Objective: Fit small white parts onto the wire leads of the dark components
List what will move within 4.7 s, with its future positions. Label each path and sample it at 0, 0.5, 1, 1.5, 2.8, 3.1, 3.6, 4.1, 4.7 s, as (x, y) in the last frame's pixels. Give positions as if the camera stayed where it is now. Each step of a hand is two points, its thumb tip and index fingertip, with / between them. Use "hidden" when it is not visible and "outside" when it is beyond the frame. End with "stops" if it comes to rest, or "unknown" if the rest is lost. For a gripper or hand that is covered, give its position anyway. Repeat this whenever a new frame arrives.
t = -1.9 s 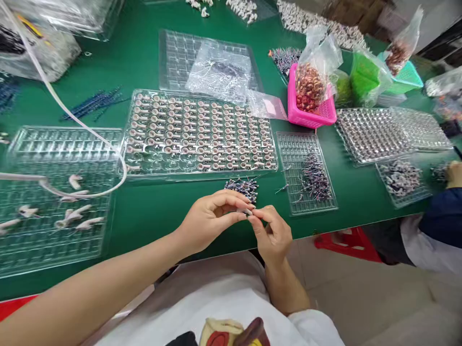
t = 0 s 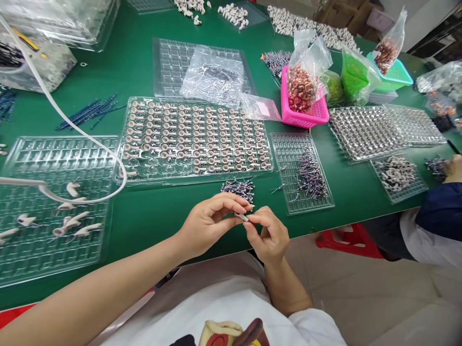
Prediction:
white earbud shell: (242, 217) (242, 216) (244, 217) (247, 213) hidden hidden (48, 199) stops
white earbud shell: (130, 174) (130, 174) (130, 174) (130, 174) (135, 173) (132, 171) (232, 194) (223, 200) (218, 205)
left hand: (243, 218)/(245, 216) (245, 220)/(248, 212) (245, 222)/(251, 211) (245, 221)/(247, 213) (131, 173)/(125, 178) (129, 171)/(122, 178) (237, 200)/(238, 190) (224, 198)/(228, 200) (239, 207)/(236, 214)
right hand: (247, 224)/(247, 221) (247, 223)/(248, 221) (249, 221)/(250, 221) (258, 214)/(258, 218) (252, 218)/(249, 214) (255, 218)/(252, 216) (246, 216)/(242, 219) (252, 216)/(245, 218) (252, 217)/(250, 216)

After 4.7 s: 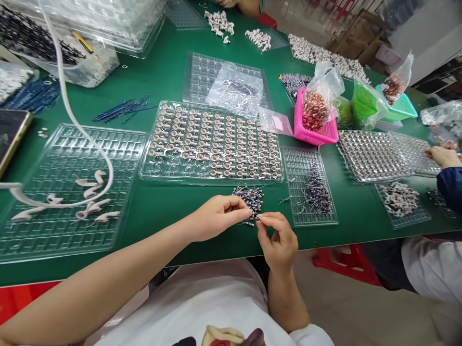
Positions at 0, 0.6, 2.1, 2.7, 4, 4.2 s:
white earbud shell: (232, 209) (233, 213) (240, 203) (243, 209) (249, 212) (249, 214)
left hand: (252, 212)/(247, 220) (252, 220)/(244, 226) (241, 207)/(250, 202) (252, 212)/(253, 211) (252, 218)/(255, 211) (250, 218)/(255, 212)
right hand: (261, 224)/(261, 222) (259, 225)/(259, 220) (270, 221)/(269, 220) (269, 222)/(269, 221) (261, 222)/(260, 222) (259, 222)/(257, 223)

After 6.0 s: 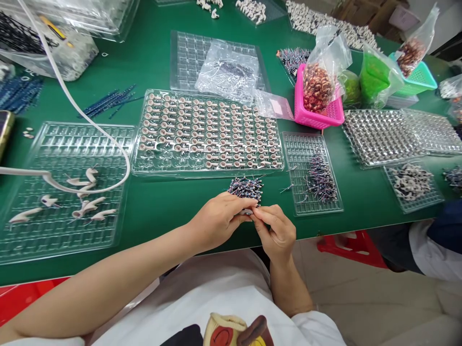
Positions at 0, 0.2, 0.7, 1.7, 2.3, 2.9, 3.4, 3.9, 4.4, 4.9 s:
white earbud shell: (247, 211) (247, 212) (255, 207) (254, 215) (69, 188) (73, 187) stops
white earbud shell: hidden hidden hidden hidden hidden (147, 147) (215, 187) (234, 199) (228, 205) hidden
left hand: (251, 215)/(256, 205) (251, 216)/(257, 206) (252, 217)/(257, 201) (245, 211)/(246, 215) (70, 188)/(75, 187) (148, 148)/(144, 152) (217, 190)/(217, 182) (236, 202)/(239, 200) (249, 212)/(242, 219) (250, 209)/(242, 217)
right hand: (256, 217)/(253, 213) (256, 218)/(254, 214) (262, 213)/(261, 215) (262, 213)/(261, 218) (259, 219)/(254, 218) (258, 218)/(253, 218) (257, 219)/(253, 218) (256, 220)/(253, 223) (256, 218)/(255, 216) (254, 216)/(252, 214)

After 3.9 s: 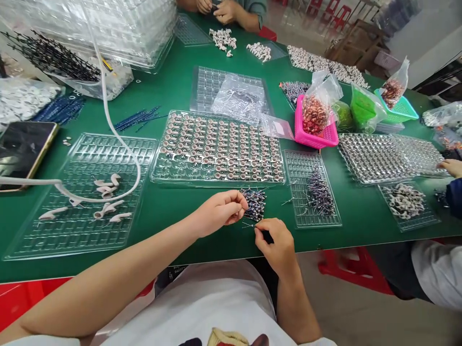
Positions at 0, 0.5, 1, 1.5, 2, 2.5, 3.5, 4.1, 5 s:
white earbud shell: (241, 208) (235, 213) hidden hidden hidden (240, 202) (249, 210) stops
dark component with wire leads: (251, 226) (255, 222) (254, 221) (255, 224) (257, 224) (265, 221) (267, 218) (264, 217) (259, 218)
left hand: (243, 210)/(245, 209) (254, 220)/(247, 227) (255, 217)/(247, 225) (255, 220)/(247, 225) (249, 222)/(245, 225) (243, 201)/(247, 199) (254, 213)/(256, 209) (254, 215)/(256, 209) (250, 215)/(254, 211)
right hand: (259, 230)/(257, 232) (260, 228)/(260, 224) (258, 225)/(256, 223) (262, 228)/(260, 226) (265, 228)/(264, 227) (270, 224)/(269, 222) (271, 223)/(270, 223) (268, 223)/(266, 222) (262, 222)/(260, 222)

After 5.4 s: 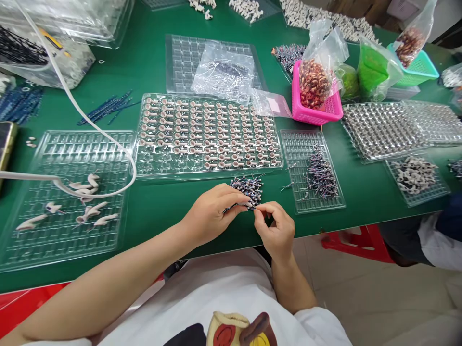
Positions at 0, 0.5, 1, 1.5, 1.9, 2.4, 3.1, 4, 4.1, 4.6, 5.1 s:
white earbud shell: (247, 204) (250, 208) (252, 213) (252, 215) (253, 214) (255, 207) (252, 213) hidden hidden hidden hidden
white earbud shell: hidden hidden hidden hidden hidden hidden hidden hidden hidden (147, 144) (179, 161)
left hand: (244, 205)/(250, 203) (251, 211)/(255, 208) (253, 215)/(258, 212) (252, 216)/(258, 215) (252, 215)/(257, 214) (250, 214)/(250, 206) (243, 212)/(243, 218) (141, 165)/(142, 154) (149, 148)/(151, 146) (147, 146)/(143, 146) (179, 163)/(176, 167)
right hand: (258, 211)/(255, 212) (257, 214)/(254, 210) (258, 218)/(256, 213) (257, 219)/(257, 215) (255, 219)/(256, 215) (263, 211)/(262, 217) (262, 213)/(262, 222) (261, 218)/(254, 219) (261, 217)/(254, 218) (261, 218)/(253, 220) (263, 216)/(259, 216)

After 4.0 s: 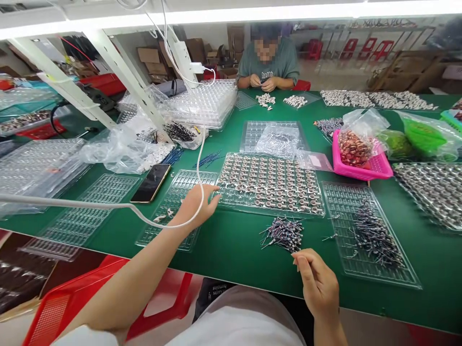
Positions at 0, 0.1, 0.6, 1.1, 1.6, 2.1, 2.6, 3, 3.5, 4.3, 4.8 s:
white earbud shell: hidden hidden (222, 182) (241, 196) (281, 226) (274, 230) (272, 239) (271, 238) (271, 237) (270, 235) (274, 231)
dark component with wire leads: hidden hidden hidden hidden (289, 251) (288, 253) (289, 251) (290, 251) (288, 253) (291, 253) (303, 251)
left hand: (220, 195)/(220, 188) (225, 185)/(225, 184) (222, 183)/(219, 183) (241, 197)/(238, 200) (284, 229)/(287, 228) (272, 235)/(281, 236) (288, 248)/(283, 256) (286, 248)/(281, 255) (287, 249)/(282, 254) (284, 247)/(278, 251) (282, 234)/(286, 236)
right hand: (301, 261)/(293, 260) (301, 260)/(293, 259) (301, 260)/(293, 260) (303, 259)/(299, 258) (296, 256)/(291, 256) (296, 259)/(293, 258) (293, 259)/(292, 254) (296, 258)/(295, 251) (293, 259)/(292, 254) (299, 261)/(298, 258) (308, 257)/(306, 255)

